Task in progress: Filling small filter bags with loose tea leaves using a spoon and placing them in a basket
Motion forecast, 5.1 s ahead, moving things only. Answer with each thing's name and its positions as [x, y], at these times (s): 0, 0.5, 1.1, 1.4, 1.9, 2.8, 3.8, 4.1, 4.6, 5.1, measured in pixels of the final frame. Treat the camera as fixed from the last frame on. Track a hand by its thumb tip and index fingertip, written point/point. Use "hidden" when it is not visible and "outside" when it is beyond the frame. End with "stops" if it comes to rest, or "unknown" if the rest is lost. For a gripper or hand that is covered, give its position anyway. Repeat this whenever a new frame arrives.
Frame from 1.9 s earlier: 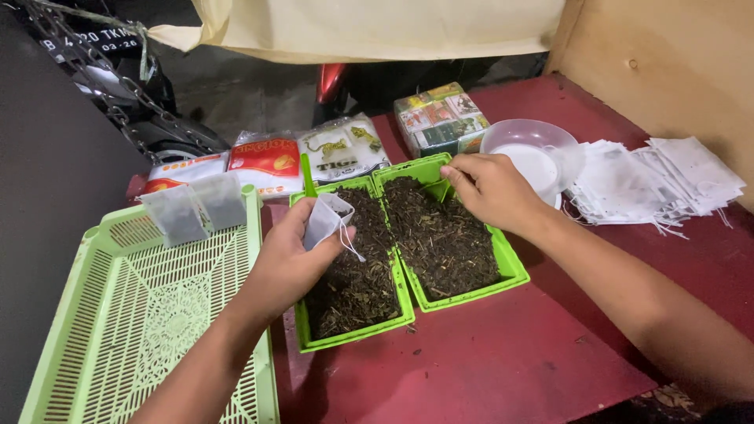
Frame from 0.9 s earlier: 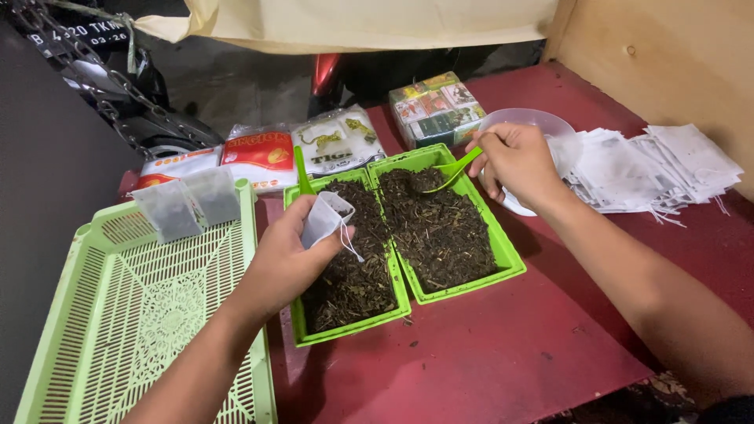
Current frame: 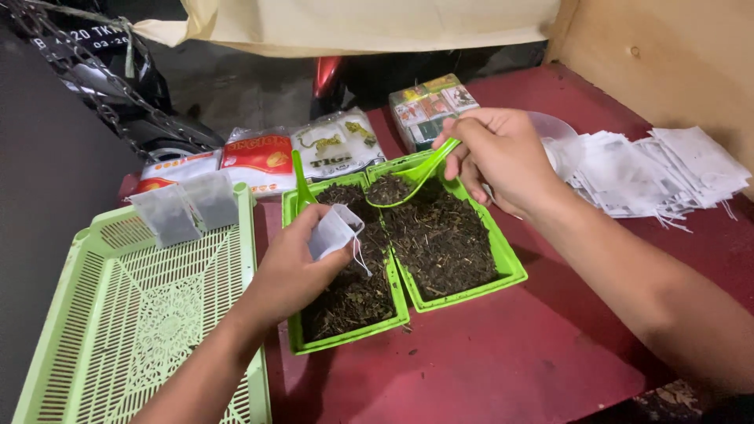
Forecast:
white drawstring filter bag: [335, 233] [327, 233] [334, 234] [333, 230] [329, 227] [324, 228] [321, 220] stops
green plastic spoon: [415, 175] [375, 190] [363, 203] [363, 200] [357, 198] [345, 201] [349, 178] [398, 136] [436, 169] [439, 176]
left hand: [357, 254]/[347, 224] [355, 254]/[345, 224] [358, 253]/[343, 221] [357, 250]/[341, 220] [359, 243]/[341, 219] [356, 243]/[336, 221] [354, 233]/[338, 217] stops
right hand: [454, 124]/[444, 138] [401, 137]/[387, 157] [363, 177]/[367, 194] [365, 170]/[369, 185] [360, 175]/[362, 182] [354, 184]/[350, 189] [377, 182]/[358, 175] [423, 118]/[409, 119] [446, 168]/[445, 163] [451, 170]/[447, 172]

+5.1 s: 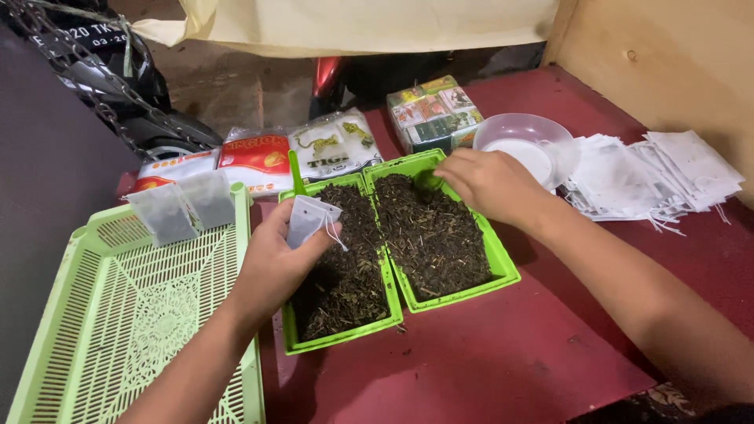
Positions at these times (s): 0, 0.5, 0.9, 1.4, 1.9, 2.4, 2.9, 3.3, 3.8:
white drawstring filter bag: [311, 221] [310, 219] [311, 220] [313, 223] [315, 224] [320, 229] [321, 235] stops
green plastic spoon: [431, 178] [436, 188] [441, 184] [442, 174] [439, 172] [405, 178] [368, 194] [357, 198] [342, 201]
left hand: [347, 230]/[330, 216] [344, 229]/[327, 214] [345, 230]/[329, 217] [347, 232]/[330, 219] [347, 235]/[332, 219] [353, 246]/[336, 223] [347, 253]/[333, 220] stops
right hand: [442, 172]/[439, 174] [458, 169]/[451, 182] [468, 157]/[457, 164] [471, 146]/[465, 154] [471, 141]/[466, 150] [439, 136]/[435, 148] [395, 147]/[392, 162] [372, 153]/[364, 168] [350, 162]/[343, 179]

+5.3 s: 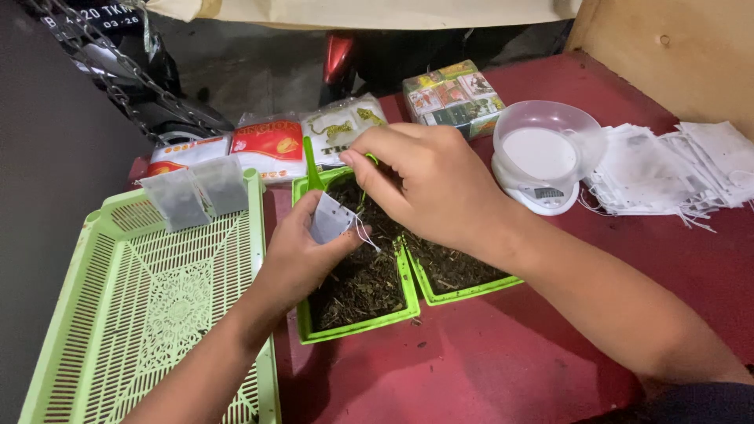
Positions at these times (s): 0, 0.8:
green plastic spoon: [363, 186] [368, 171]
right hand: [354, 161]/[358, 163] [371, 135]/[375, 141]

